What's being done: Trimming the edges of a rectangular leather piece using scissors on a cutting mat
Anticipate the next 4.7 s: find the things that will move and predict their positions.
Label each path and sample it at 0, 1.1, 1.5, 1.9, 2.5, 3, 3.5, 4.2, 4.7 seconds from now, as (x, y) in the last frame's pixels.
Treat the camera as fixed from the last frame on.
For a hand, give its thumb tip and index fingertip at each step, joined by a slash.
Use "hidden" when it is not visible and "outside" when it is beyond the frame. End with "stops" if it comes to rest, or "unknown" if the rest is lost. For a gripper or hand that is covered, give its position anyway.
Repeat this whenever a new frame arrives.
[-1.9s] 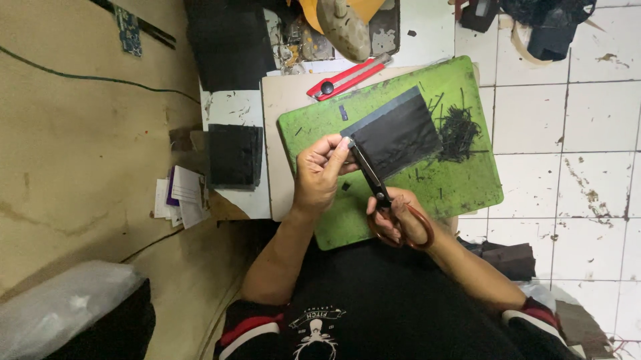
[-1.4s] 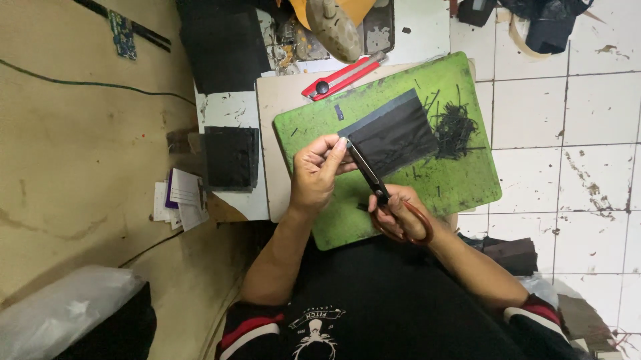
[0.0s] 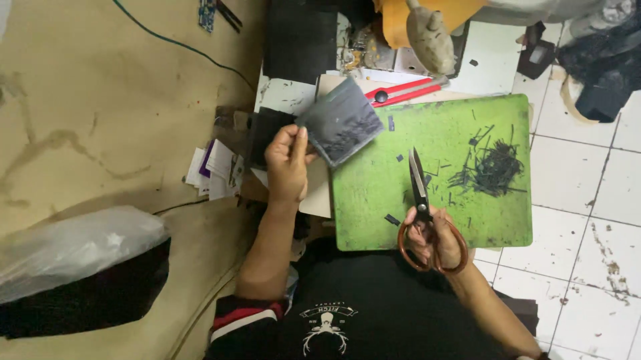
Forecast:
scissors with red-brown handles: (424, 212) (449, 203) (434, 195) (392, 209) (449, 179) (433, 183) (420, 167) (383, 193) (372, 190)
black rectangular leather piece: (340, 122) (410, 144) (270, 142) (271, 151) stops
black rectangular leather piece: hidden hidden hidden hidden (310, 31) (323, 97) (376, 180) (392, 166) (391, 164)
left hand: (301, 131)/(305, 131) (365, 142)/(371, 143) (252, 164)/(254, 165) (295, 153)/(254, 133) (336, 46)/(298, 22) (299, 94)/(302, 113) (351, 190)/(352, 184) (369, 204)/(371, 193) (366, 189)/(370, 184)
right hand: (442, 208)/(406, 217) (463, 194)/(430, 196) (440, 193)/(414, 197) (400, 233)/(395, 205) (437, 197)/(450, 179) (410, 192)/(423, 183) (401, 176)/(408, 171) (367, 198)/(380, 187) (374, 207)/(373, 187)

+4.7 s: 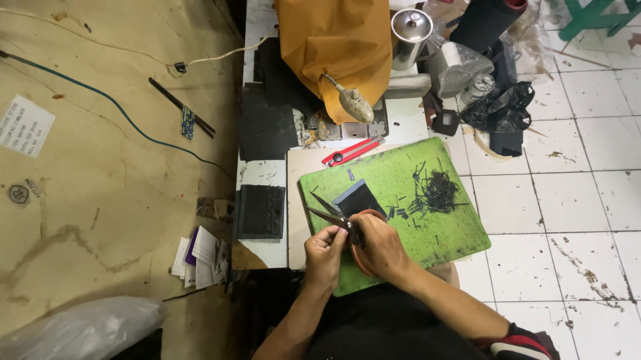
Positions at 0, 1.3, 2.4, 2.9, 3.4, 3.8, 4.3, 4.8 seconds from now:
scissors with red-brown handles: (350, 226) (363, 216) (367, 214) (367, 213) (370, 214) (364, 215) (372, 210) (367, 212)
black rectangular leather piece: (359, 202) (371, 197) (375, 194) (371, 194) (366, 196) (370, 197) stops
left hand: (345, 229)/(347, 225) (350, 222)/(354, 216) (353, 223)/(357, 215) (353, 219)/(355, 214) (353, 218)/(355, 216) (351, 221)/(355, 217) (351, 220)/(354, 211) (354, 214)/(357, 211)
right hand: (355, 242)/(349, 221) (353, 221)/(360, 212) (354, 222)/(364, 209) (358, 217)/(364, 207) stops

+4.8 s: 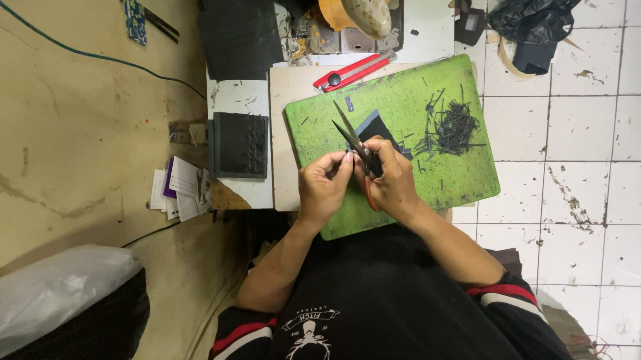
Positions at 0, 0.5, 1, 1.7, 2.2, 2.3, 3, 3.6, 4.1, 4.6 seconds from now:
scissors with red-brown handles: (367, 157) (367, 155) (378, 208) (374, 202) (375, 203) (376, 203) (376, 199) (383, 196) stops
black rectangular leather piece: (377, 134) (369, 132) (355, 127) (373, 122) (376, 125) (375, 125) (380, 125) stops
left hand: (350, 157)/(354, 153) (345, 153)/(352, 153) (309, 134)/(316, 134) (323, 135)/(330, 136) (327, 133)/(334, 133) (325, 133)/(332, 132) (331, 135)/(338, 132) stops
right hand: (356, 156)/(362, 150) (357, 153)/(362, 144) (399, 200)/(365, 218) (391, 197)/(358, 213) (396, 201)/(363, 215) (399, 201)/(364, 215) (393, 196)/(361, 208) (404, 193)/(368, 205) (407, 192)/(369, 208) (398, 196)/(371, 211)

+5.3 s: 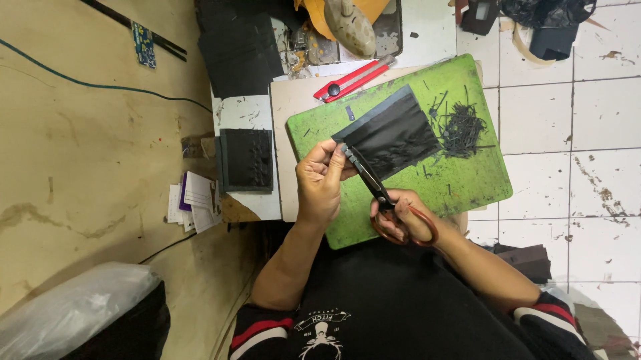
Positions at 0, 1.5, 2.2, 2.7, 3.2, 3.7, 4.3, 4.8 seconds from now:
scissors with red-brown handles: (386, 203) (389, 196) (393, 196) (421, 181) (379, 151) (418, 131) (437, 133) (440, 115)
black rectangular leather piece: (388, 133) (398, 134) (404, 136) (388, 142) (385, 128) (382, 143) (385, 145) (378, 146)
left hand: (340, 146)/(349, 143) (348, 148)/(358, 147) (353, 147)/(363, 145) (349, 144)/(359, 142) (347, 147)/(353, 148) (343, 149)/(350, 149) stops
right hand: (400, 200)/(371, 216) (400, 192)/(375, 209) (399, 193)/(382, 211) (442, 175)/(403, 192) (370, 157)/(373, 143) (412, 138)/(413, 126) (410, 132)/(424, 123) (409, 123)/(424, 114)

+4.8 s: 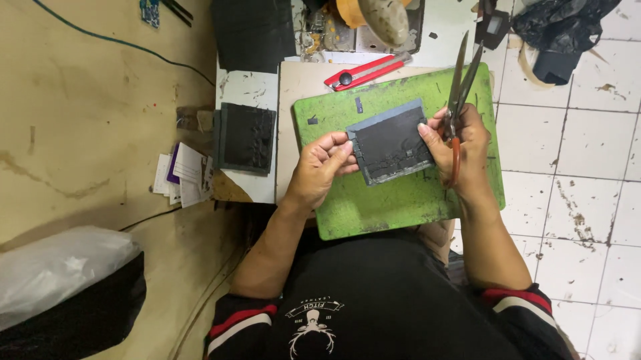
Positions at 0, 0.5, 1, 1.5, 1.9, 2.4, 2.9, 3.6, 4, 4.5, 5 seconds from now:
scissors with red-brown handles: (453, 120) (440, 130) (414, 139) (440, 110) (418, 125) (414, 131) (364, 140) (399, 136) (406, 135) (414, 150) (416, 160)
black rectangular leather piece: (391, 142) (382, 137) (365, 134) (358, 149) (249, 139) (244, 145) stops
black rectangular leather piece: hidden hidden hidden hidden hidden hidden hidden (261, 13) (262, 16) (343, 159) (348, 157)
left hand: (346, 146)/(353, 141) (345, 137)/(352, 138) (326, 140)/(334, 143) (315, 151)/(324, 153) (222, 162)/(225, 165) (268, 159)/(208, 142) (291, 66)/(243, 38) (290, 44)/(238, 2) (258, 44)/(237, 15) (328, 162)/(300, 130) (342, 165)/(323, 138)
right hand: (421, 123)/(438, 117) (402, 134)/(432, 120) (392, 146)/(411, 132) (431, 122)/(442, 104) (409, 128)/(418, 116) (401, 140)/(413, 126) (365, 148)/(363, 132) (393, 149)/(397, 126) (400, 152)/(408, 129) (400, 160)/(408, 148) (399, 166)/(409, 153)

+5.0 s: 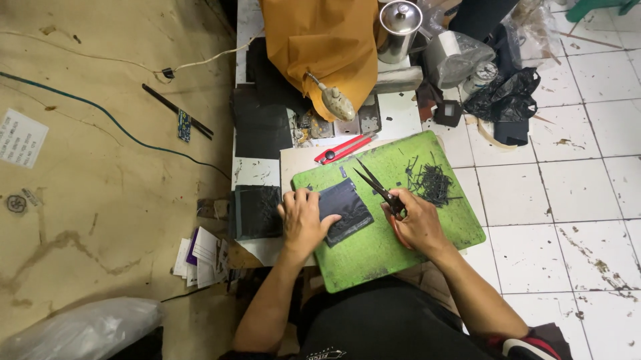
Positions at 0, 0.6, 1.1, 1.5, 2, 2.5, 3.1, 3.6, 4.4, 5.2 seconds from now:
scissors with red-brown handles: (394, 203) (393, 205) (385, 188) (394, 180) (387, 175) (333, 209) (327, 215) (334, 212) (347, 206) (343, 203)
black rectangular leather piece: (340, 212) (342, 213) (348, 217) (356, 205) (351, 204) (334, 196) (336, 197) (338, 197) (353, 190) (351, 190)
left hand: (337, 219)/(318, 200) (336, 219)/(322, 201) (332, 197)/(330, 191) (315, 212)/(324, 211) (329, 227)/(326, 215) (329, 232)/(327, 218) (325, 221)/(328, 217) (325, 219)/(327, 215) (335, 214)/(337, 209) (333, 209)/(337, 206)
right hand: (381, 211)/(386, 198) (380, 208)/(385, 199) (363, 202)/(372, 192) (370, 188)/(382, 178) (363, 184)/(375, 175) (335, 222)/(327, 201) (333, 227)/(325, 210) (335, 221)/(331, 208) (338, 215)/(343, 203) (336, 207)/(340, 198)

